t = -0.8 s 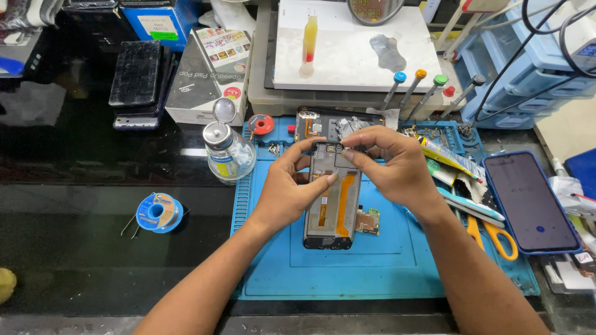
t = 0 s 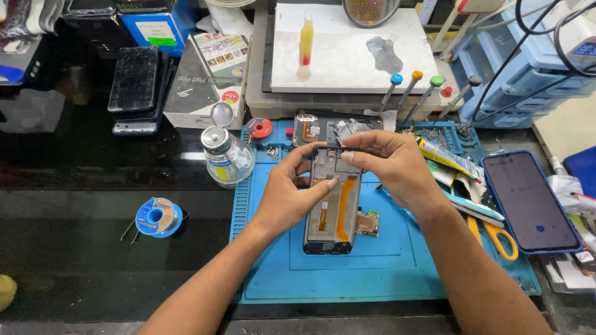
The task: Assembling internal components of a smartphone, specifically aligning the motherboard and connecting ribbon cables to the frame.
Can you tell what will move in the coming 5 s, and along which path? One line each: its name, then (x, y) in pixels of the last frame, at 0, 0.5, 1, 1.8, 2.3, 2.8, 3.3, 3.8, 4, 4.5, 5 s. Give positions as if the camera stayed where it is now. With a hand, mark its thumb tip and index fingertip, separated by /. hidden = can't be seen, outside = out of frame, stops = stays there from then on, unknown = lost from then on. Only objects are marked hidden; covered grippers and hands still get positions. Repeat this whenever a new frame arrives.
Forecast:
smartphone frame with orange ribbon cables: (332, 201) (331, 199) (332, 199) (332, 205) (333, 207) (335, 207) (336, 214) (336, 215) (324, 206) (313, 218) (329, 234)
small green motherboard: (367, 223) (367, 223) (367, 223) (367, 223) (367, 223) (367, 223) (367, 223) (367, 223) (367, 223) (362, 224) (429, 202)
left hand: (333, 182)/(327, 142) (331, 180)/(323, 139) (332, 182)/(325, 141) (335, 187)/(332, 144) (336, 187)/(331, 144) (334, 184)/(327, 142) (338, 188)/(329, 147) (335, 187)/(327, 150) (325, 180)/(315, 143) (315, 195)/(311, 155) (333, 210)/(322, 179)
right hand: (345, 158)/(344, 140) (345, 155)/(341, 139) (347, 157)/(344, 136) (350, 161)/(348, 138) (346, 159)/(343, 132) (355, 144)/(349, 123) (349, 154)/(348, 125) (348, 157)/(348, 129) (362, 145)/(358, 125) (370, 234)/(364, 195) (443, 204)/(448, 167)

